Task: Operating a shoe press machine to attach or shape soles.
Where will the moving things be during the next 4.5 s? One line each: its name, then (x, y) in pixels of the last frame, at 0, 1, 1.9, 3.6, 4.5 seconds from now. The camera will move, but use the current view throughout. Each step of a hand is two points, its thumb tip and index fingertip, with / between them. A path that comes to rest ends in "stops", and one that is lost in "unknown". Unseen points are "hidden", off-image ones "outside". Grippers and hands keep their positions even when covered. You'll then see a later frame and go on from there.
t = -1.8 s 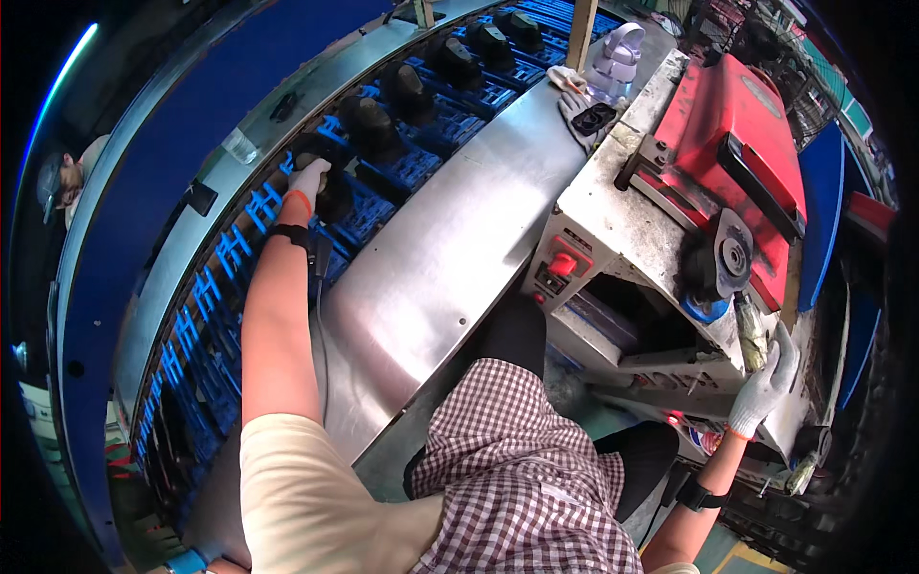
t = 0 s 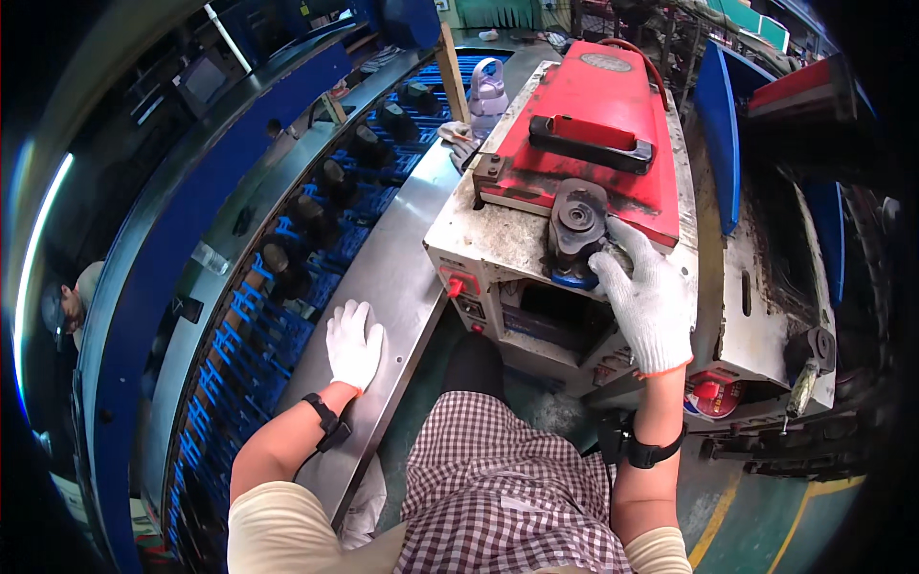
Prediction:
black shoe on green last: hidden (207, 383) (242, 367) (789, 237) (819, 272)
red press lid with black handle: (804, 112) (804, 112) hidden (820, 128) (840, 230)
left hand: (376, 330)/(365, 307) (361, 329)/(342, 304) (235, 370)/(232, 363) unknown
right hand: (596, 259)/(613, 226) (605, 258)/(614, 224) (600, 259)/(618, 230) (781, 254)/(787, 214) (788, 380)/(800, 346)

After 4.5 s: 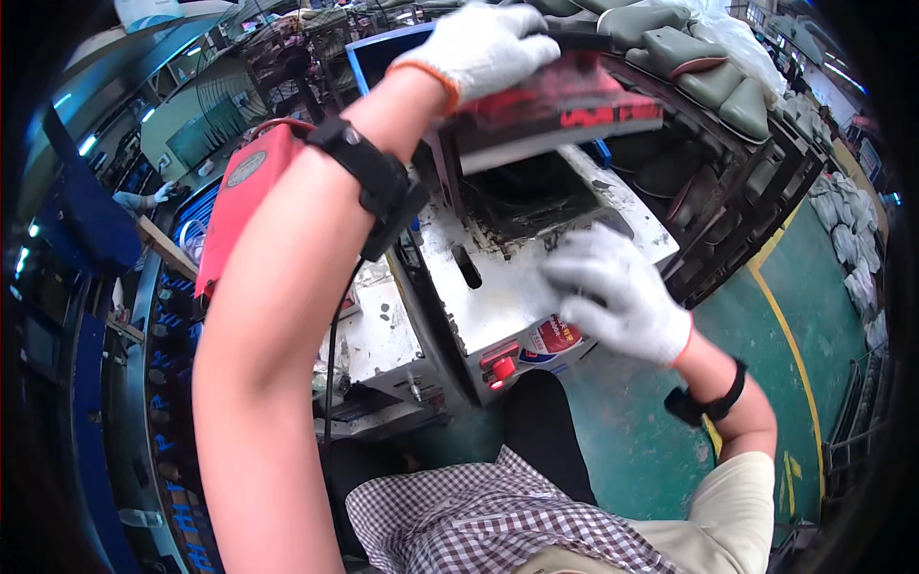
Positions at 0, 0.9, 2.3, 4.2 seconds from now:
red press lid with black handle: (546, 108) (485, 128) (480, 138) (480, 138)
left hand: (547, 54)/(537, 35) (562, 181)/(545, 170) (296, 276)/(279, 264) (293, 274)/(277, 265)
right hand: (570, 308)/(556, 270) (586, 183)/(581, 154) (557, 158)/(562, 157) (557, 157)/(561, 156)

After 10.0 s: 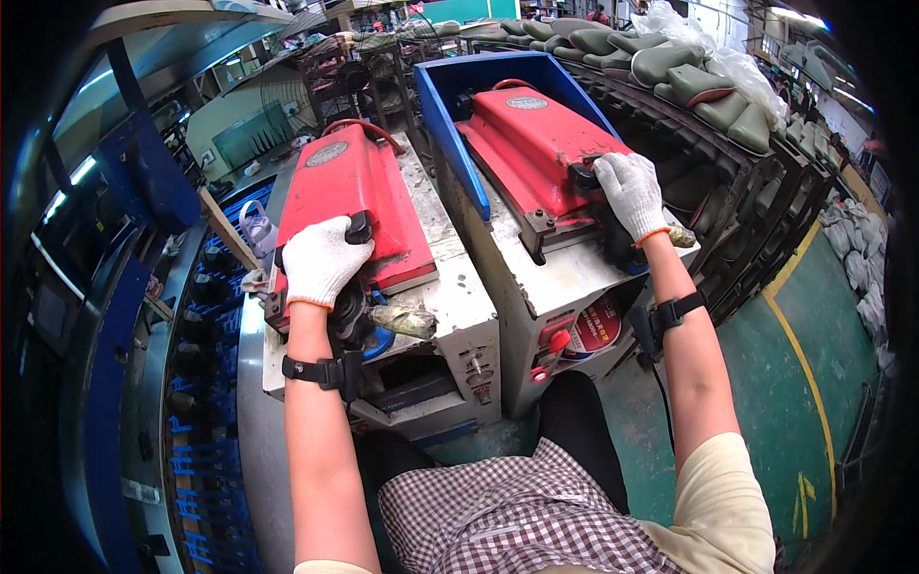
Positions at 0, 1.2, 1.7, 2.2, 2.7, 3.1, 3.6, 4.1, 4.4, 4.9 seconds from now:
black shoe on green last: hidden hidden hidden hidden (306, 261) (337, 225) (276, 271) (194, 421) (188, 440) (199, 431)
red press lid with black handle: (347, 205) (347, 205) (343, 207) (336, 221) (316, 176) (313, 116) (277, 144) stops
cam latch with tape-wrapped lever: (365, 314) (365, 314) (365, 314) (351, 313) (341, 318) stops
left hand: (369, 243)/(353, 236) (369, 243)/(352, 236) (365, 245)/(347, 240) (359, 247)/(350, 243) (296, 149)/(289, 116) (267, 166)/(235, 115) (239, 292)/(271, 276) (194, 416)/(191, 414) (188, 425)/(180, 442) (178, 516)/(179, 553)
right hand: (600, 166)/(600, 166) (599, 166)/(601, 165) (459, 240)/(452, 223) (333, 384)/(321, 351) (352, 314)/(334, 301) (328, 260)/(322, 211) (287, 238)/(278, 224) (371, 294)/(359, 251) (413, 298)/(400, 263) (426, 295)/(412, 259)

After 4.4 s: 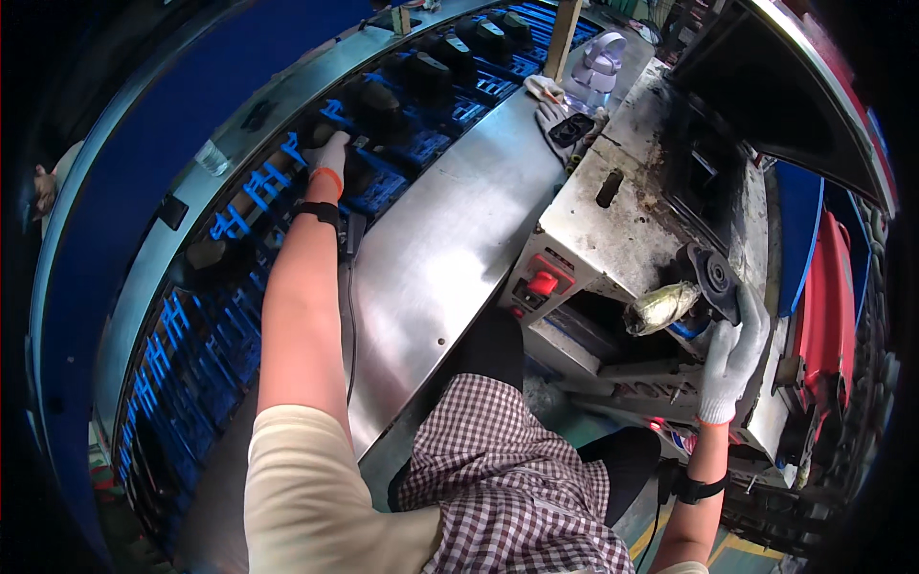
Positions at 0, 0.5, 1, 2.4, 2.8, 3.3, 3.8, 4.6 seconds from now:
black shoe on green last: (333, 146) (360, 151) (360, 151) hidden hidden hidden hidden hidden
black shoe on green last: (215, 264) (223, 253) (246, 257) (735, 168) (765, 189) hidden hidden hidden
red press lid with black handle: (797, 93) (797, 93) (797, 93) (794, 99) (778, 108) (736, 178) (734, 179) (726, 171)
red press lid with black handle: (826, 316) (826, 316) (826, 316) (826, 316) (826, 316) (826, 316) (826, 316) (847, 340)
left hand: (347, 134)/(318, 138) (240, 202)/(201, 234) (226, 236)/(235, 234) unknown
right hand: (728, 322)/(747, 287) (732, 331)/(755, 297) (708, 322)/(735, 290) (707, 157)/(724, 153) (749, 312)/(746, 291) (677, 307)/(638, 263) (783, 406)/(770, 371) (798, 474)/(807, 460)

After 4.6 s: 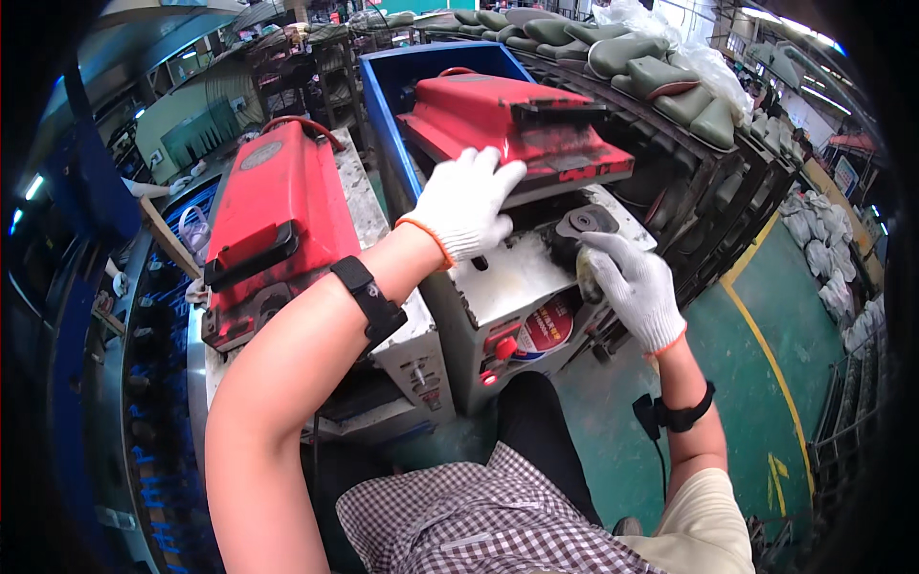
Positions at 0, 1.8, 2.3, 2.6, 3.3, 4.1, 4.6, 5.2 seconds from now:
red press lid with black handle: (510, 129) (449, 45) stops
left hand: (505, 212)/(514, 167) (170, 472)/(171, 470) (151, 461)/(157, 474) (142, 404)/(124, 395) (317, 246)/(293, 245) stops
right hand: (594, 256)/(592, 235) (320, 343)/(294, 323) (332, 331)/(304, 315) (320, 339)/(287, 296) (318, 338)/(306, 295) stops

